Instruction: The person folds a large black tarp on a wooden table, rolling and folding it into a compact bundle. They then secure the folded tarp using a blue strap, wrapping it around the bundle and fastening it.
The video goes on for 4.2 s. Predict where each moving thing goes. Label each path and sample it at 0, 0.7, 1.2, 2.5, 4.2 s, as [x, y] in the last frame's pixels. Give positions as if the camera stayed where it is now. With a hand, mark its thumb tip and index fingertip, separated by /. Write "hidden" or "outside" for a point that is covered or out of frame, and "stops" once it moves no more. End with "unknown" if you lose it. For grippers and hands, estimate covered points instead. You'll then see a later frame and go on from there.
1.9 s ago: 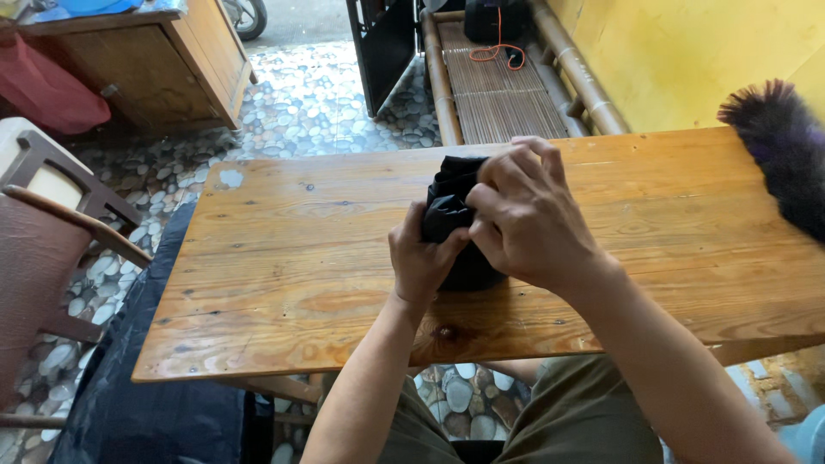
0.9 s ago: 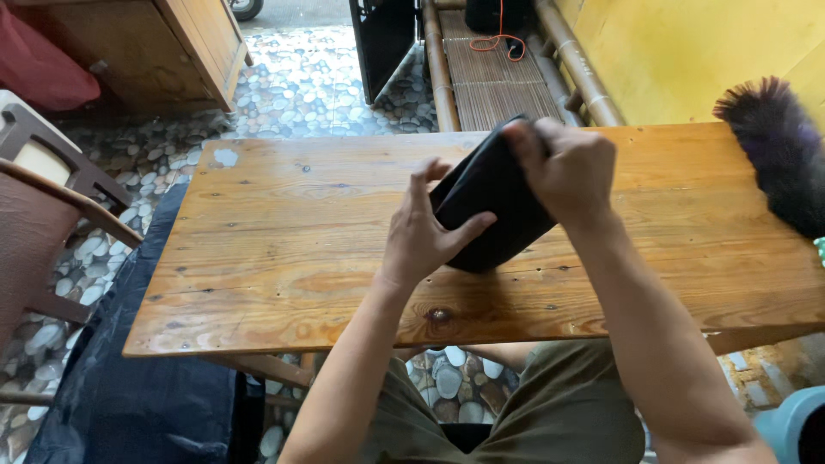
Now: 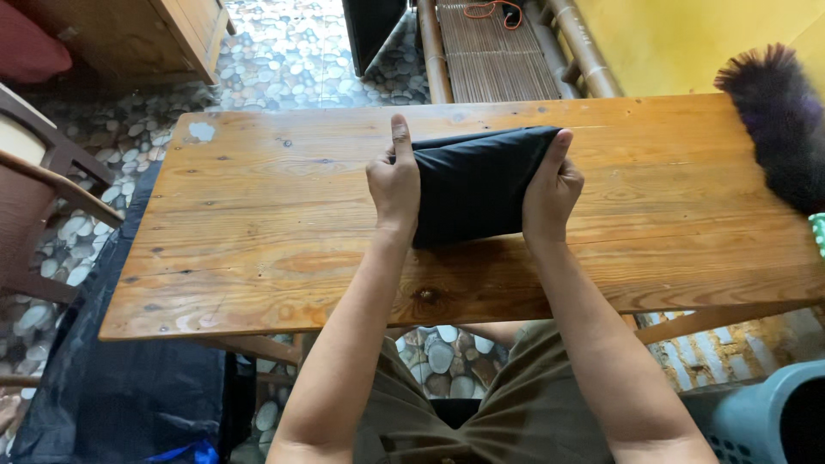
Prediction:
folded black tarp: [480, 186] [451, 192] [462, 187] [440, 214] hidden
left hand: [400, 125]/[417, 167] [394, 133]/[400, 180] [438, 171]/[397, 137] [400, 185]/[381, 168] outside
right hand: [568, 137]/[536, 179] [514, 138]/[496, 96] [443, 155]/[474, 147] [393, 162]/[415, 170] unknown

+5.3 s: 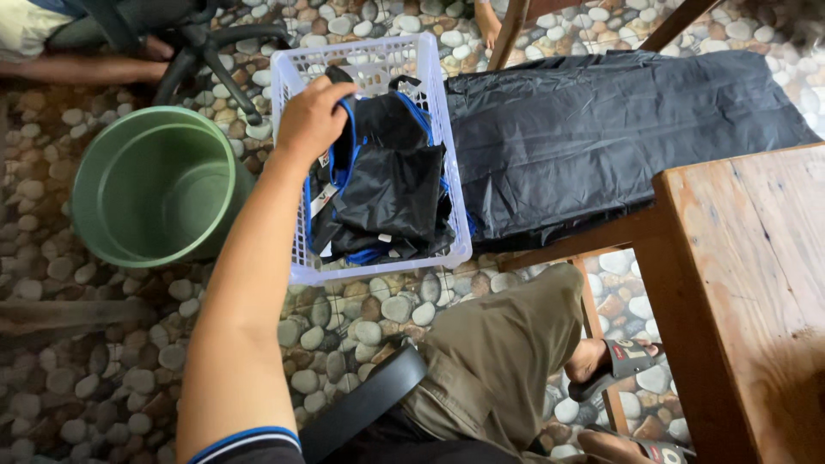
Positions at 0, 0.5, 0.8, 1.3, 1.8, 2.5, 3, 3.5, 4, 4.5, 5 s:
black VISION pouch with blue zipper: [339, 135] [348, 128] [469, 148] outside outside outside outside outside outside outside outside
left hand: [338, 103]/[357, 87] [334, 74]/[344, 62] [473, 79]/[468, 80] outside outside outside outside outside outside outside outside

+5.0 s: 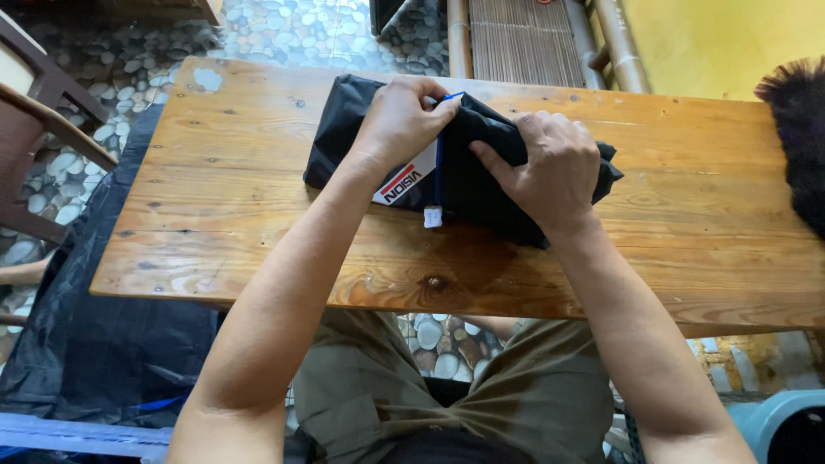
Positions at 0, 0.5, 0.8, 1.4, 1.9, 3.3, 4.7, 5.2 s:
folded black tarp: [503, 174] [501, 177] [500, 175] [500, 180] [498, 182] [510, 188] [488, 175] [498, 154]
black VISION pouch with blue zipper: [370, 144] [368, 138] [368, 138] [368, 138] [368, 134] [368, 127] [352, 157] [364, 145]
left hand: [459, 98]/[453, 108] [450, 101]/[448, 117] [450, 102]/[450, 111] [453, 108]/[449, 117] [454, 120]/[450, 117] [470, 127]/[472, 112] [421, 122]/[442, 106] [437, 106]/[457, 87]
right hand: [472, 141]/[518, 131] [462, 153]/[507, 145] [464, 154]/[502, 137] [471, 148]/[475, 124] [472, 151]/[473, 132] [478, 138]/[476, 104] [467, 162]/[476, 135] [493, 129]/[505, 104]

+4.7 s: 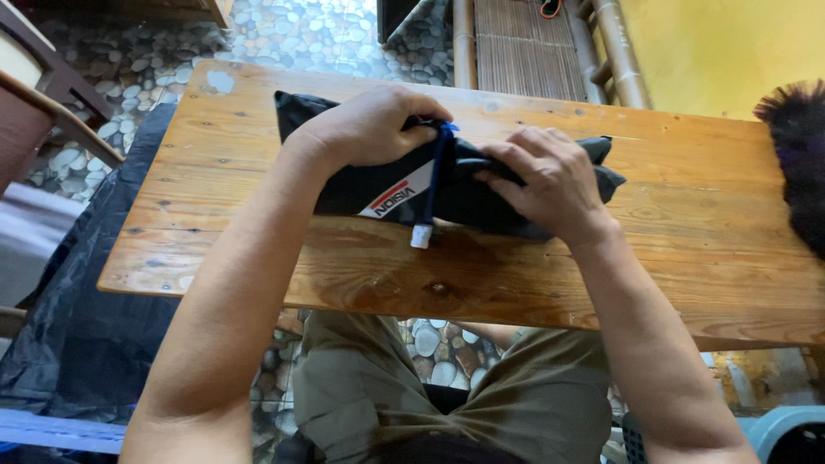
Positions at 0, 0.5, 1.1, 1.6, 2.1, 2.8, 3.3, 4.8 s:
folded black tarp: [496, 187] [507, 167] [490, 185] [488, 187] [489, 189] [499, 195] [510, 196] [502, 190]
black VISION pouch with blue zipper: [365, 165] [378, 154] [356, 137] [362, 135] [358, 138] [362, 128] [379, 109] [466, 59]
left hand: [434, 134]/[454, 119] [450, 119]/[470, 102] [437, 166]/[442, 115] [446, 164]/[447, 105] [430, 144]/[424, 130] [445, 148]/[450, 135] [484, 159]/[475, 126] [485, 157]/[462, 152]
right hand: [477, 174]/[486, 148] [503, 143]/[516, 119] [467, 166]/[468, 140] [458, 168]/[467, 132] [462, 160]/[461, 136] [460, 152]/[463, 102] [484, 142]/[477, 103] [516, 176]/[532, 159]

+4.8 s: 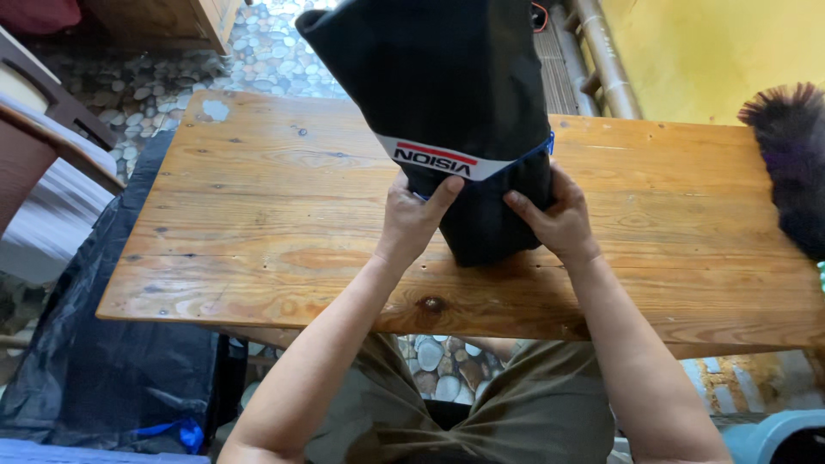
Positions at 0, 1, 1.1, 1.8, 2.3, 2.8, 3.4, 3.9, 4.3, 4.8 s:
folded black tarp: [487, 206] [511, 206] [498, 212] [508, 218] [500, 220] [488, 209] [484, 206] [509, 201] [504, 230] [502, 230]
black VISION pouch with blue zipper: [445, 84] [404, 133] [389, 155] [395, 148] [465, 88] [432, 84] [407, 92] [423, 106] [392, 191] [395, 191]
left hand: [466, 177]/[445, 172] [431, 216]/[413, 213] [461, 207]/[454, 151] [502, 212]/[514, 146] [468, 188]/[450, 167] [445, 168]/[426, 169] [422, 184]/[411, 163] [443, 209]/[420, 208] [466, 222]/[471, 162] [467, 223]/[462, 178]
right hand: [501, 192]/[516, 175] [519, 206]/[540, 182] [510, 210]/[525, 183] [504, 214]/[525, 187] [517, 193]/[540, 188] [497, 244]/[521, 186] [510, 224]/[528, 208] [536, 218]/[545, 195] [544, 231]/[522, 193] [510, 228]/[506, 185]

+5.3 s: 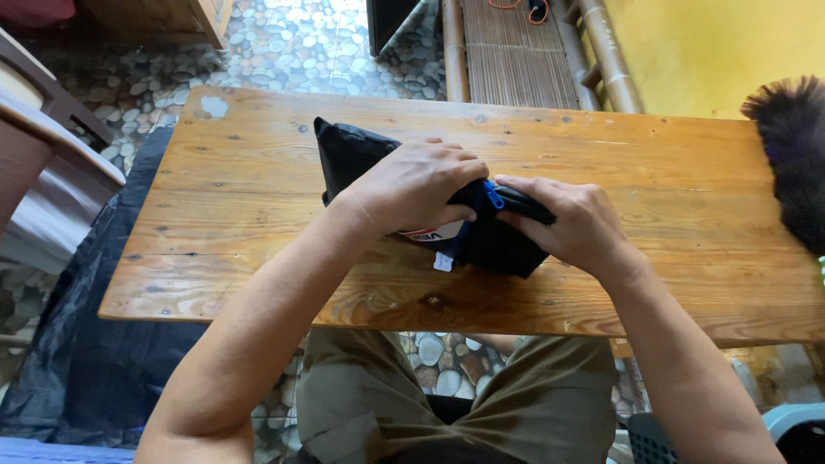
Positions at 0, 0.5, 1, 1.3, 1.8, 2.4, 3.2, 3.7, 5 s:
folded black tarp: [500, 229] [531, 201] [509, 189] [513, 188] [524, 187] [525, 218] [529, 216] [529, 166] [478, 198]
black VISION pouch with blue zipper: [397, 183] [453, 98] [411, 81] [414, 76] [413, 92] [395, 196] [419, 201] [490, 221] [476, 239]
left hand: [471, 222]/[475, 183] [436, 169]/[359, 139] [448, 163]/[426, 143] [453, 161]/[426, 141] [465, 191]/[442, 161] [474, 232]/[475, 180] [494, 229]/[500, 188] [484, 187]/[471, 149] [477, 228]/[470, 174]
right hand: [507, 217]/[500, 179] [551, 178]/[562, 156] [577, 203]/[554, 170] [494, 228]/[515, 188] [498, 216]/[520, 185] [526, 230]/[533, 206] [511, 235]/[518, 207] [553, 176]/[543, 147] [518, 204]/[508, 194]

